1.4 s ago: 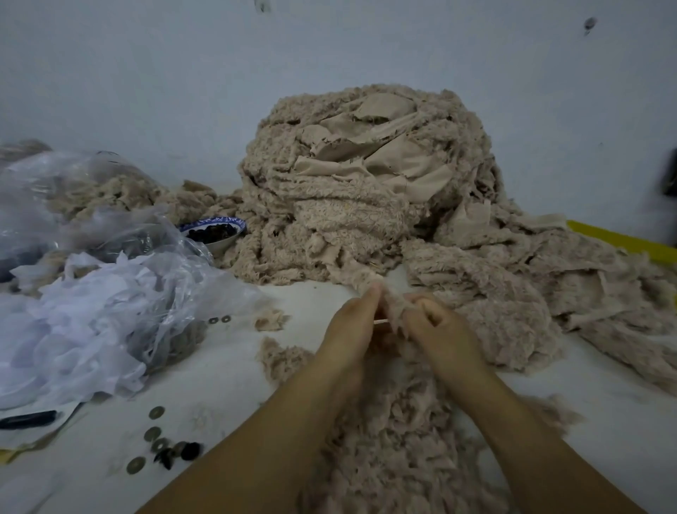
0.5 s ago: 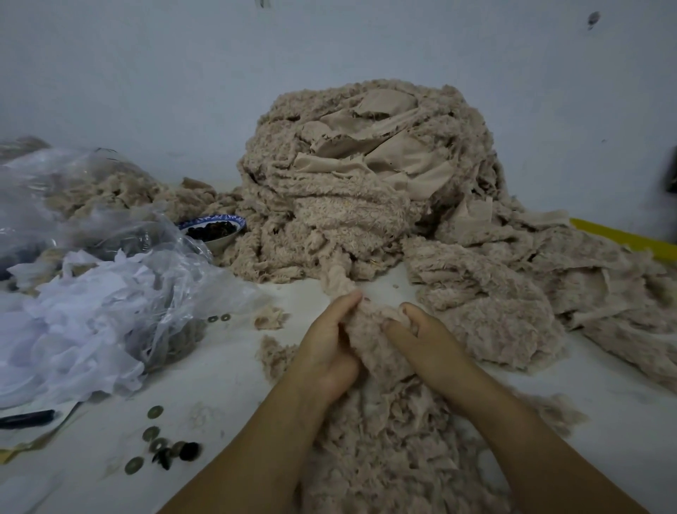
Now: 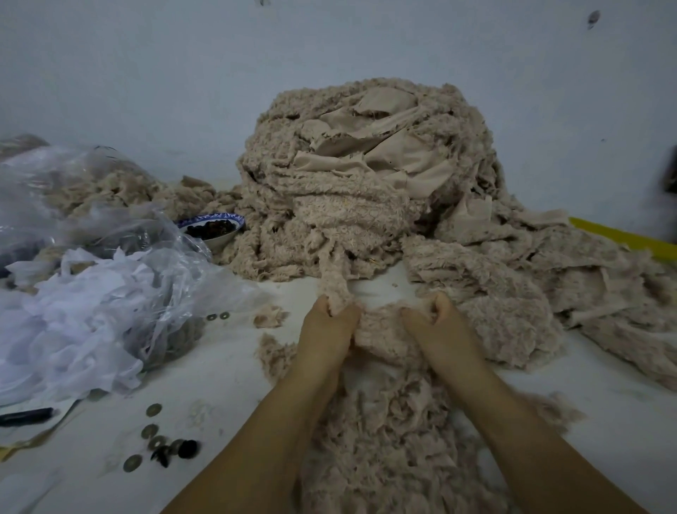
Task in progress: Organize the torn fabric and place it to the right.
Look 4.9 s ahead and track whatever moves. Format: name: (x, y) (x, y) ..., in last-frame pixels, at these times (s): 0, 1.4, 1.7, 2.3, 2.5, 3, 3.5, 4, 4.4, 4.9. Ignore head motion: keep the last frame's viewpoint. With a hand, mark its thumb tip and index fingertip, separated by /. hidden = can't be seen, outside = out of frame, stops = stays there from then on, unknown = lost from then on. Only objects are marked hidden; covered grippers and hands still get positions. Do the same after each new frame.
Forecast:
beige plush fabric piece: (381, 331) (382, 320) (379, 320) (341, 308) (341, 304) (359, 308) (412, 301) (437, 299) (430, 290) (419, 292)
left hand: (357, 298)/(344, 296) (365, 285)/(379, 295) (374, 290)/(384, 288) (327, 268)/(337, 264) (283, 261)/(302, 253) (369, 304)/(378, 286) (359, 304)/(392, 286) (363, 293)/(382, 293) (394, 294)/(374, 312) (423, 295)/(420, 304)
right hand: (400, 311)/(409, 309) (423, 290)/(406, 281) (399, 285)/(378, 296) (368, 338)/(374, 338) (406, 311)/(407, 308) (377, 298)/(376, 284) (431, 278)/(400, 282) (461, 265)/(424, 271) (464, 240)/(437, 247) (435, 227)/(415, 244)

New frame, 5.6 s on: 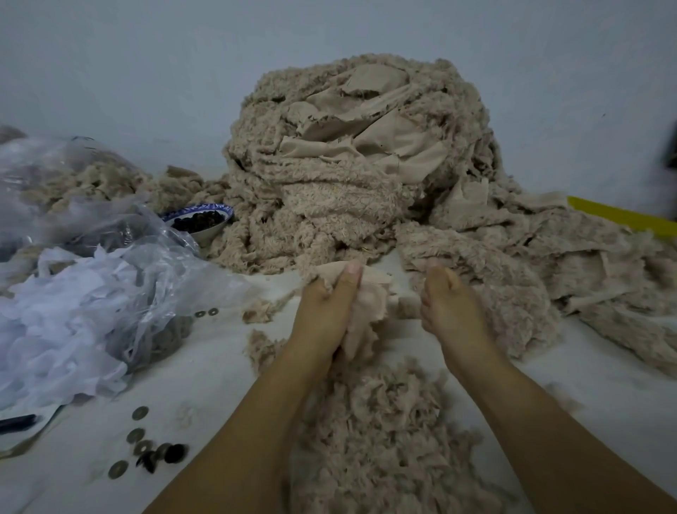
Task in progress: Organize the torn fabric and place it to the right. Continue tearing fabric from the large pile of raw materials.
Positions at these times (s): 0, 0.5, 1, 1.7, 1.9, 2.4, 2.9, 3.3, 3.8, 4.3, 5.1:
beige plush fabric piece: (363, 305) (373, 308) (373, 298) (345, 285) (359, 291) (480, 198) (467, 203) stops
beige plush fabric piece: hidden hidden hidden hidden hidden (318, 249) (380, 276) (384, 308) (375, 307) (335, 296) (402, 297)
left hand: (357, 259)/(373, 297) (366, 271)/(381, 297) (367, 279)/(381, 299) (326, 253)/(352, 255) (369, 296)/(378, 301) (331, 265)/(331, 259) (424, 313)/(417, 337) (344, 269)/(355, 307) (352, 274)/(366, 312) (290, 268)/(323, 272) (347, 269)/(363, 314)
right hand: (430, 257)/(429, 294) (396, 265)/(405, 315) (392, 263)/(374, 290) (372, 290)/(373, 314) (393, 267)/(383, 275) (472, 250)/(425, 266) (397, 276)/(373, 292) (397, 287)/(392, 297) (389, 272)/(354, 300) (434, 255)/(434, 293) (446, 259)/(420, 266)

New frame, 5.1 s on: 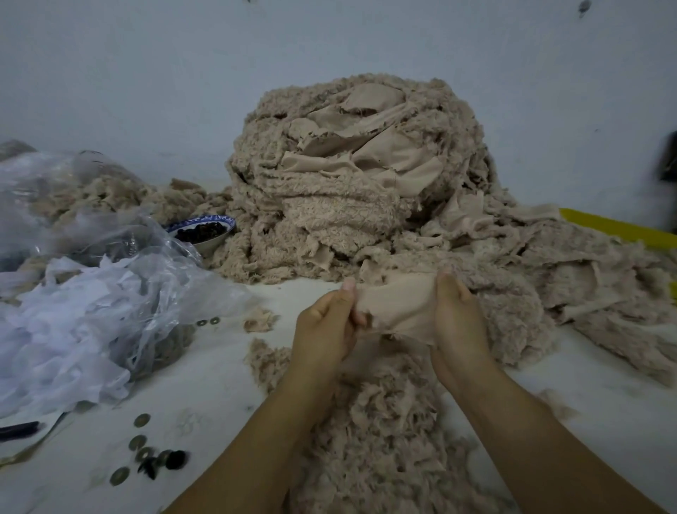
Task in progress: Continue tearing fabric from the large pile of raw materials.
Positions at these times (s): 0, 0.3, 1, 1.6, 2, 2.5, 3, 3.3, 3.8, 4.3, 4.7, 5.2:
beige plush fabric piece: (400, 305) (421, 295) (373, 337) (372, 331) (379, 344) (329, 319) (362, 352) (367, 336) (378, 326) (334, 335) (373, 314) (377, 311)
left hand: (347, 277)/(362, 322) (307, 276)/(333, 310) (358, 289)/(371, 294) (364, 295)/(377, 290) (377, 287)/(388, 317) (322, 280)/(337, 272) (371, 285)/(383, 306) (358, 290)/(373, 301) (368, 300)/(382, 301) (285, 272)/(323, 276) (340, 280)/(358, 289) (363, 289)/(372, 308)
right hand: (442, 269)/(417, 276) (452, 263)/(432, 265) (377, 276)/(352, 294) (397, 270)/(376, 295) (395, 281)/(383, 283) (402, 273)/(372, 301) (373, 295)/(358, 304) (404, 279)/(378, 282) (436, 268)/(419, 298) (350, 327)/(375, 352) (393, 281)/(377, 287) (399, 275)/(384, 286)

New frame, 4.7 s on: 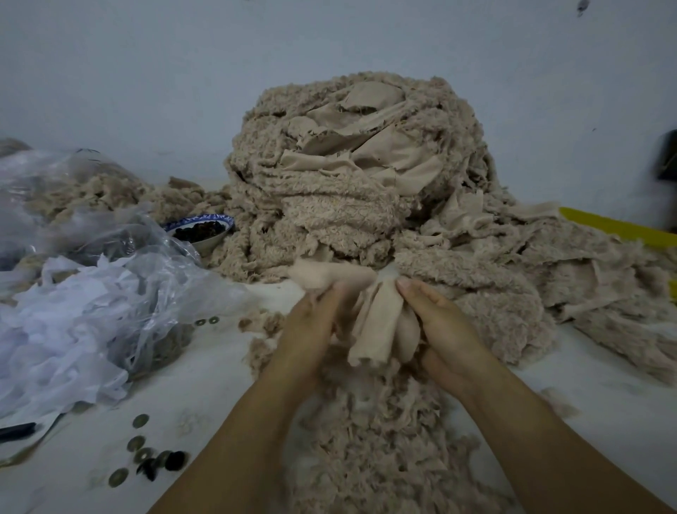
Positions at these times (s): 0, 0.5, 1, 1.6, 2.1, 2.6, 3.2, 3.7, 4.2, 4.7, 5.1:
beige plush fabric piece: (372, 313) (377, 310) (470, 215) (567, 234) stops
left hand: (340, 279)/(358, 288) (364, 288)/(372, 307) (312, 277)/(341, 299) (321, 256)/(337, 261) (326, 261)/(336, 274) (321, 203)/(327, 211) (391, 328)/(350, 354) (351, 323)/(326, 351) (267, 291)/(278, 305) (315, 320)/(316, 319) (292, 290)/(308, 290)
right hand: (394, 280)/(378, 285) (399, 273)/(384, 285) (488, 250)/(439, 253) (418, 285)/(395, 301) (415, 287)/(394, 302) (413, 287)/(392, 301) (388, 300)/(383, 313) (374, 315)/(352, 290) (396, 306)/(407, 323) (374, 322)/(396, 327) (397, 306)/(403, 308)

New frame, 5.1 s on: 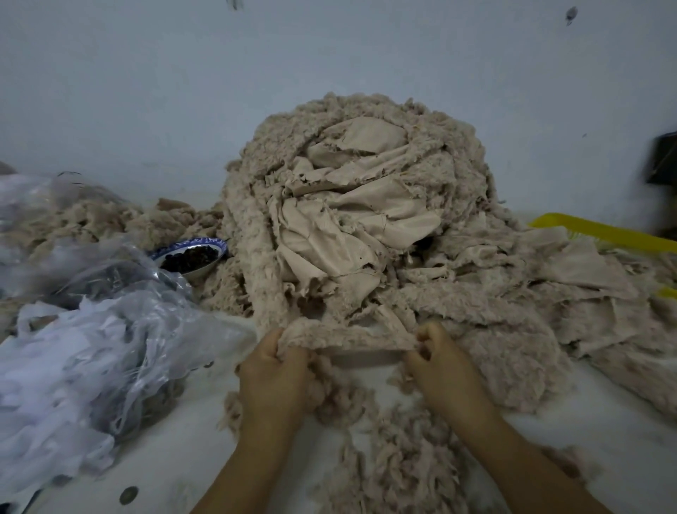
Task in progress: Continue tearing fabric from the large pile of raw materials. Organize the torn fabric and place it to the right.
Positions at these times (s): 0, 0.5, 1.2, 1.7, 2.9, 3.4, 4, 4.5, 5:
small beige plush fabric piece: hidden hidden (372, 341) (387, 357) (395, 342) (384, 345) (427, 330) hidden hidden
left hand: (293, 336)/(311, 338) (364, 376)/(354, 368) (328, 343)/(318, 361) (378, 384)/(382, 378) (384, 364)/(368, 357) (353, 341)/(350, 375) (370, 351)/(379, 360) (347, 348)/(357, 356) (346, 333)/(374, 335)
right hand: (404, 345)/(412, 348) (363, 374)/(376, 380) (431, 316)/(426, 328) (390, 324)/(367, 335) (387, 337)/(364, 353) (355, 350)/(344, 346) (403, 339)/(388, 330) (392, 331)/(373, 335) (375, 352)/(359, 339)

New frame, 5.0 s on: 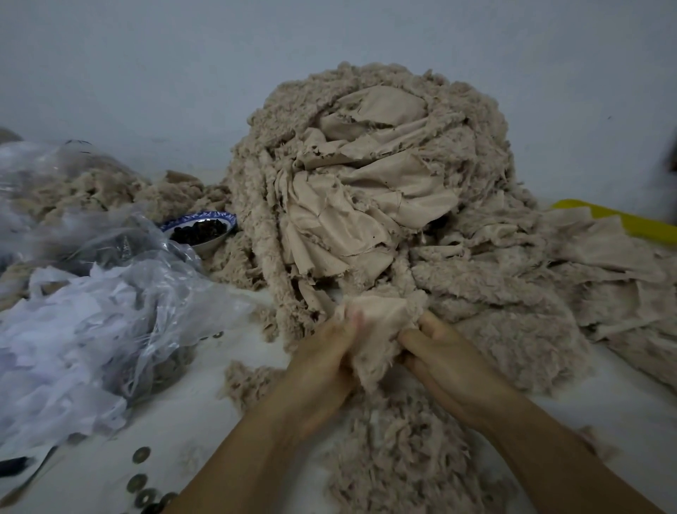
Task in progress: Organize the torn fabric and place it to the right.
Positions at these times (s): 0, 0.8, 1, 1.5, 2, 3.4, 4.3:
beige plush fabric piece: (379, 335) (393, 361) (386, 359) (359, 349) (387, 335) (416, 347) hidden
left hand: (360, 305)/(386, 310) (384, 328)/(402, 320) (374, 324)/(390, 314) (325, 292)/(337, 301) (371, 306)/(394, 342) (417, 359)/(415, 382) (336, 305)/(357, 299)
right hand: (388, 327)/(371, 314) (412, 313)/(395, 319) (420, 311)/(403, 310) (412, 321)/(395, 305) (386, 320)/(369, 315) (426, 296)/(394, 307) (375, 327)/(369, 290)

